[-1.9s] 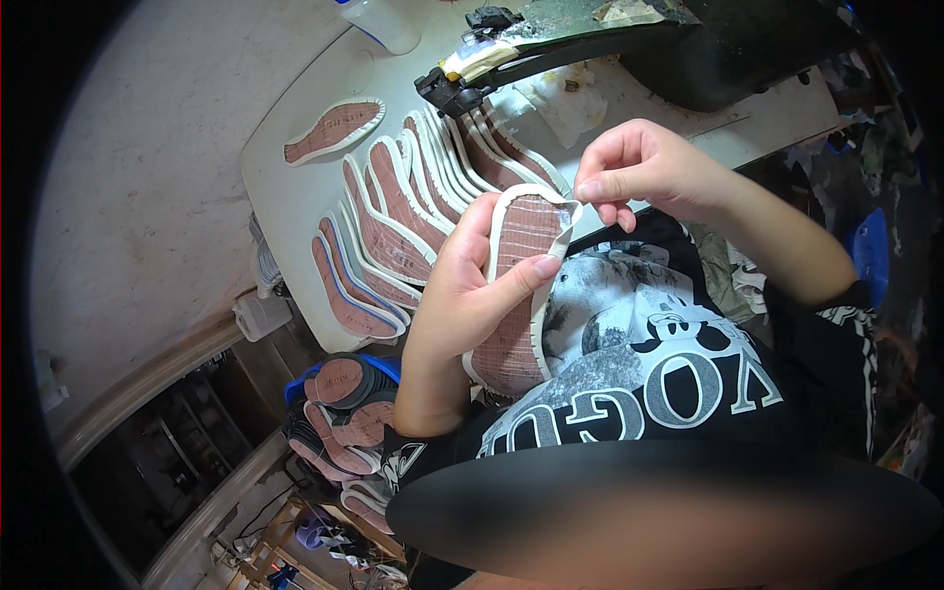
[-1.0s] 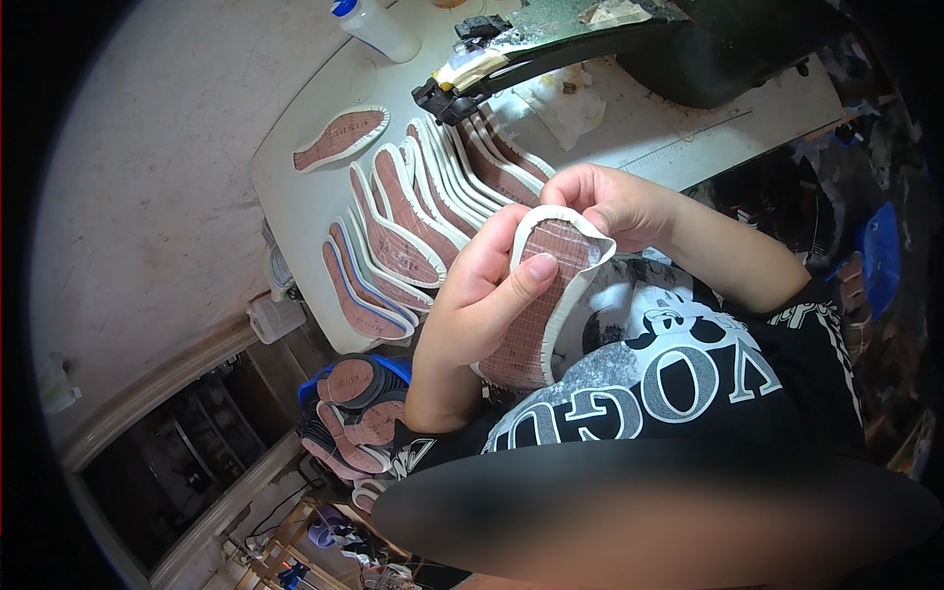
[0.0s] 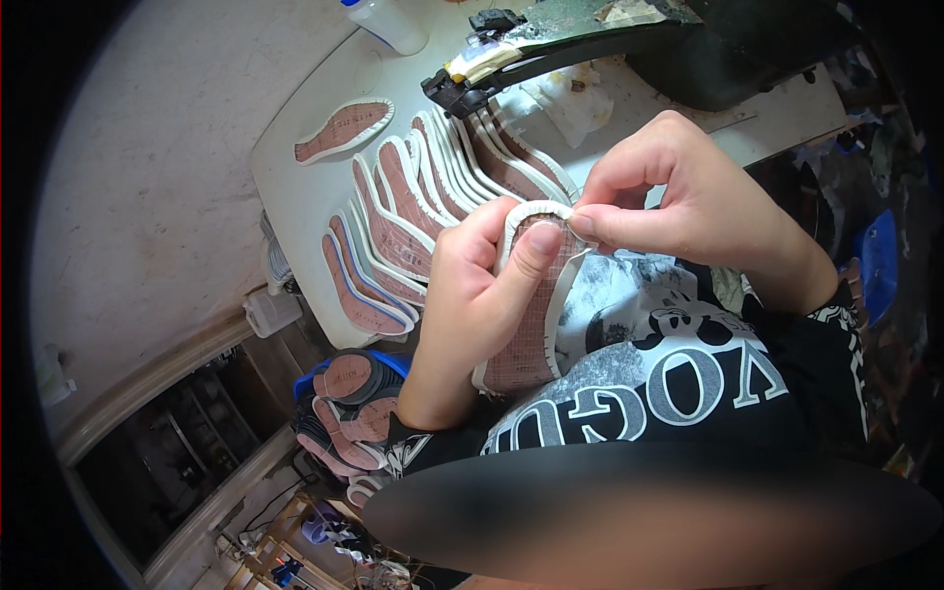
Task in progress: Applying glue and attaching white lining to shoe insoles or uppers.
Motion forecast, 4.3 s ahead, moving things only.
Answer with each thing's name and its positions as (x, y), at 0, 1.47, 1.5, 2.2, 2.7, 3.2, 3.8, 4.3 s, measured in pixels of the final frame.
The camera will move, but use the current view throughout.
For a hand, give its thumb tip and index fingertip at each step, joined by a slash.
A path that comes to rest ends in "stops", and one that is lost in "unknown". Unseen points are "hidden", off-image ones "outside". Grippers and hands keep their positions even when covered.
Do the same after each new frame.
pink insole with white edging: (531, 302) (503, 300) (502, 303) (495, 291) (486, 292) stops
left hand: (550, 227)/(553, 232) (505, 236)/(512, 242) (504, 236)/(512, 243) (495, 212)/(499, 220) (486, 223)/(496, 225) (482, 212)/(487, 213) (473, 211)/(479, 214) (478, 208)/(486, 207)
right hand: (589, 224)/(599, 232) (558, 256)/(550, 253) (554, 259)/(546, 254) (533, 240)/(544, 251) (533, 251)/(520, 255) (521, 240)/(522, 256) (513, 252)/(505, 245) (512, 237)/(514, 233)

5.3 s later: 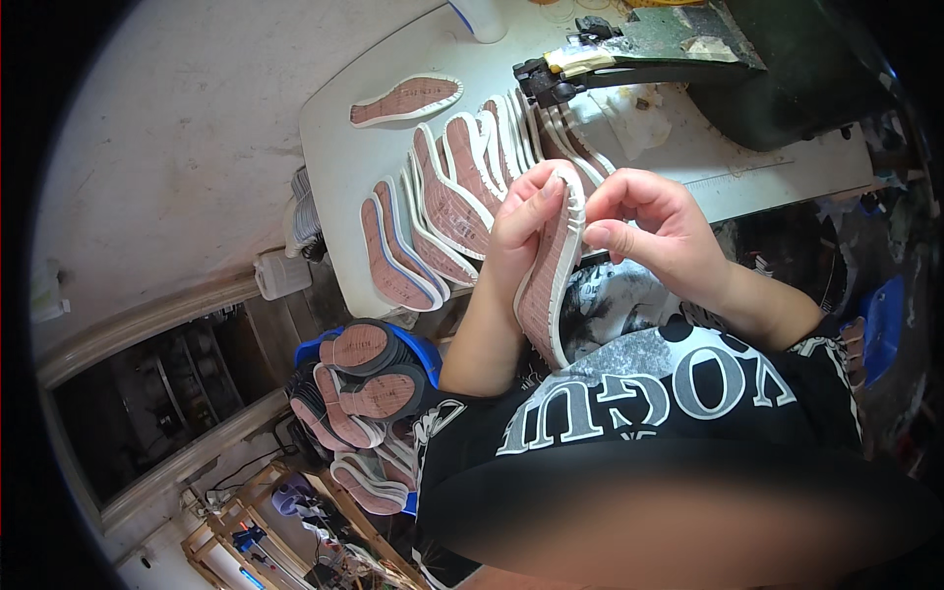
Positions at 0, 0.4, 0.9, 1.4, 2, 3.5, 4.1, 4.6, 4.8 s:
pink insole with white edging: (550, 265) (578, 262) (588, 259) (568, 242) (542, 171) (587, 210) (611, 215) (605, 198) (625, 216)
left hand: (548, 178)/(573, 194) (586, 176)/(607, 202) (584, 163)/(611, 212) (566, 138)/(591, 164) (539, 76)/(549, 95) (588, 176)/(594, 169) (612, 208)/(586, 205) (616, 186)/(589, 186) (635, 227)/(622, 169)
right hand: (589, 233)/(591, 228) (615, 206)/(617, 226) (643, 174)/(635, 210) (603, 280)/(595, 266) (556, 164)/(542, 182) (651, 169)/(627, 119) (675, 185)/(656, 174) (656, 168)/(646, 140) (663, 176)/(653, 141)

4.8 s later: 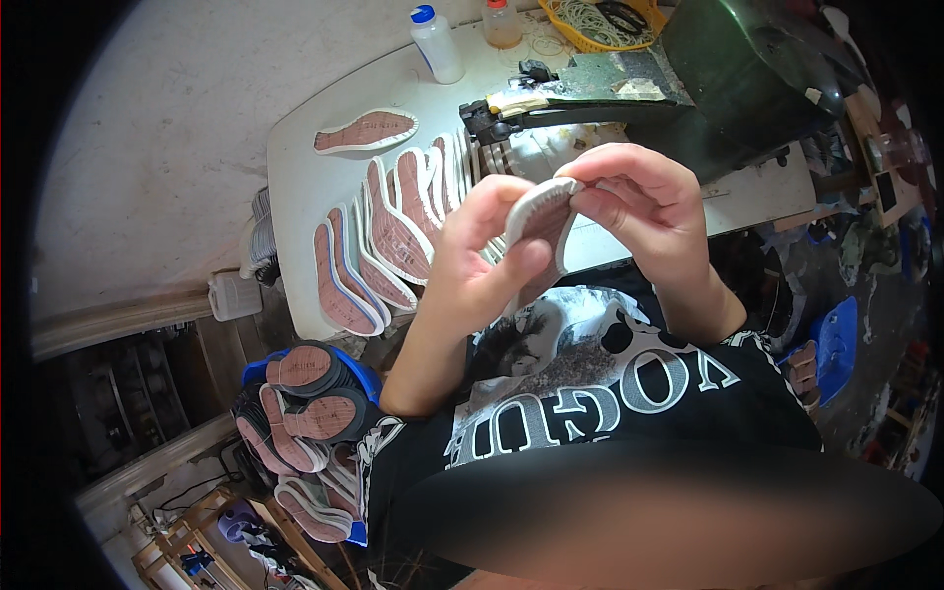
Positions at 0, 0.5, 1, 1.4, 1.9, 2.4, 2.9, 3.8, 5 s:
pink insole with white edging: (540, 236) (524, 224) (520, 208) (548, 221) (458, 213) (434, 152) (450, 176) (446, 212) (433, 221)
left hand: (544, 243)/(543, 198) (603, 282)/(547, 175) (590, 251)/(552, 160) (584, 259)/(565, 163) (486, 136)/(467, 159) (492, 102)/(473, 108) (466, 81)/(441, 104) (429, 134)/(447, 147) (412, 137)/(455, 142)
right hand: (575, 201)/(565, 170) (620, 213)/(596, 145) (615, 193)/(542, 136) (616, 223)/(529, 159) (461, 201)/(444, 211) (450, 143)/(431, 148) (471, 130)/(463, 145) (444, 183)/(448, 201) (436, 205)/(448, 227)

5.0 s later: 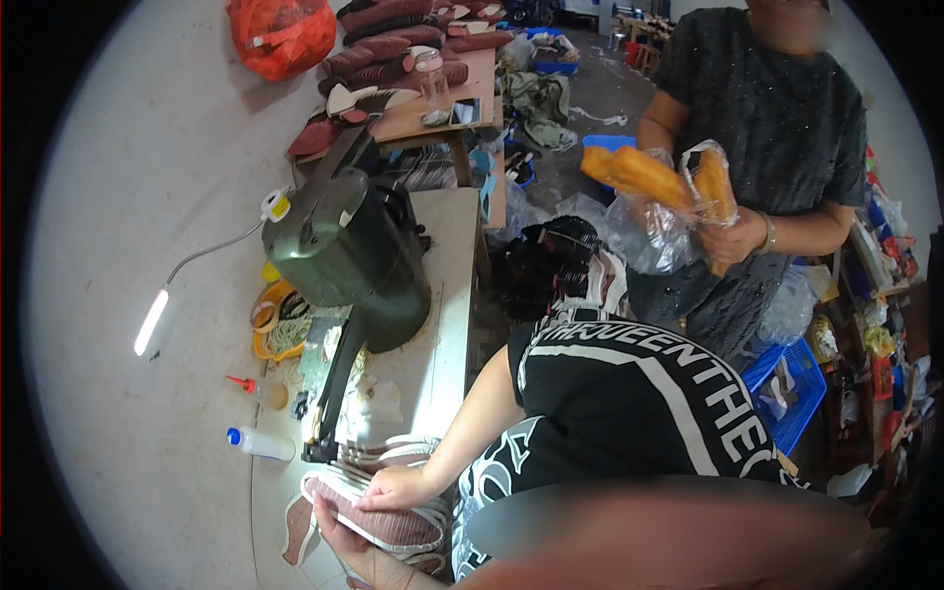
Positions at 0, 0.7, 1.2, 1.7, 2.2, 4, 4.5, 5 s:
pink insole with white edging: (376, 516) (376, 521) (376, 518) (375, 517) (375, 517) (301, 489) (258, 505) (347, 516)
right hand: (360, 509)/(386, 509) (371, 515)/(394, 512) (370, 516)/(394, 513) (369, 513)/(393, 512) (367, 512)/(394, 509) (405, 586)/(331, 577) (325, 524)/(285, 497) (362, 518)/(328, 506)

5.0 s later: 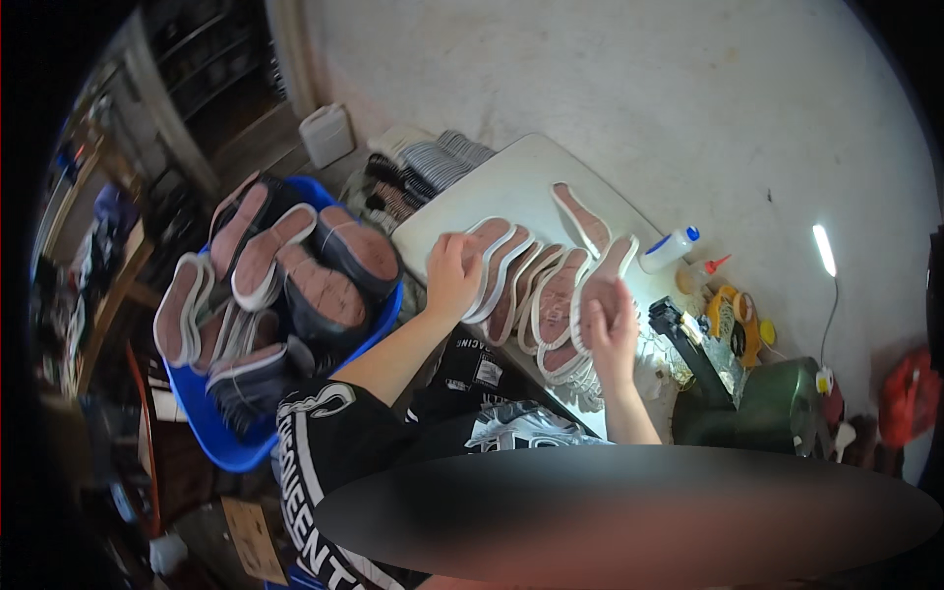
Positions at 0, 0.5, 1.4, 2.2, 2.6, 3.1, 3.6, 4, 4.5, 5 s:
pink insole with white edging: (606, 295) (575, 315) (566, 300) stops
pink insole with white edging: (581, 218) (581, 218) (581, 218) (581, 218) (581, 218) (581, 218) (581, 218) (581, 213) (620, 256) (631, 317)
left hand: (482, 257)/(476, 239) (471, 290)/(464, 266) (502, 299)/(484, 260) (501, 257)/(480, 232) (544, 234)/(525, 210) (580, 233)/(565, 209) (644, 262)/(634, 249) (693, 241)/(684, 242) (644, 237)/(641, 230) (665, 312)/(660, 314)
right hand: (596, 306)/(619, 282) (556, 298)/(570, 270) (556, 312)/(561, 280) (582, 423)/(625, 397) (583, 417)/(622, 394) (576, 399)/(603, 378) (576, 400)/(594, 382) (579, 403)/(600, 387) (664, 355)/(664, 336) (668, 340)/(653, 324)

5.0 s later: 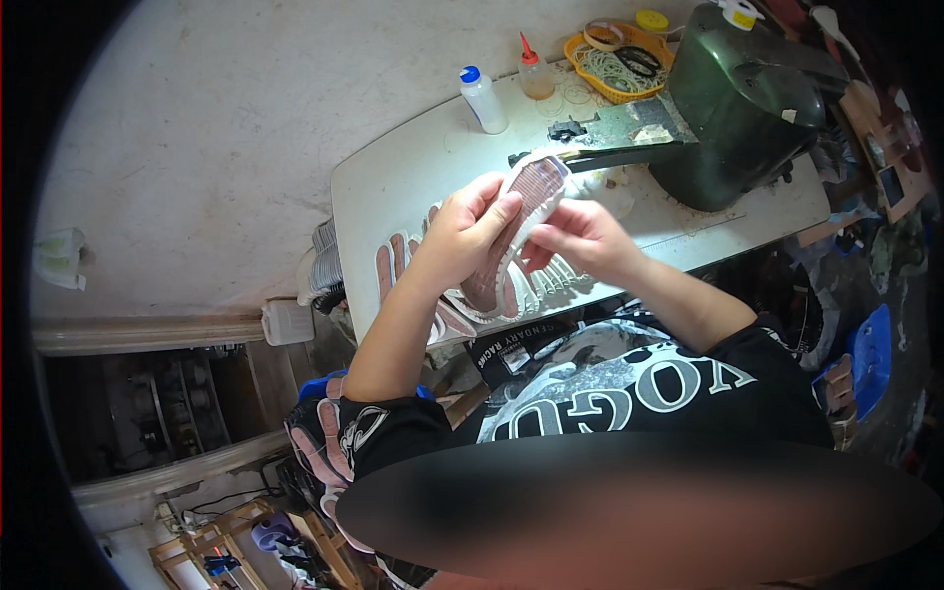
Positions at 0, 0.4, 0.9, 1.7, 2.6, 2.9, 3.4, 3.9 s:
pink insole with white edging: (512, 224) (553, 255) (547, 258) (487, 184) (488, 185) (483, 196) (493, 203) (497, 227)
left hand: (516, 201)/(523, 196) (559, 246)/(553, 240) (551, 242)/(527, 239) (511, 171)/(481, 173) (526, 152)/(512, 162) (514, 161)/(502, 172) (521, 166)/(508, 179) (519, 167)/(516, 185)
right hand: (544, 226)/(523, 221) (595, 202)/(566, 234) (581, 216)/(578, 232) (515, 189)/(496, 196) (529, 164)/(506, 181) (517, 174)/(499, 194) (528, 181)/(512, 199) (534, 179)/(523, 203)

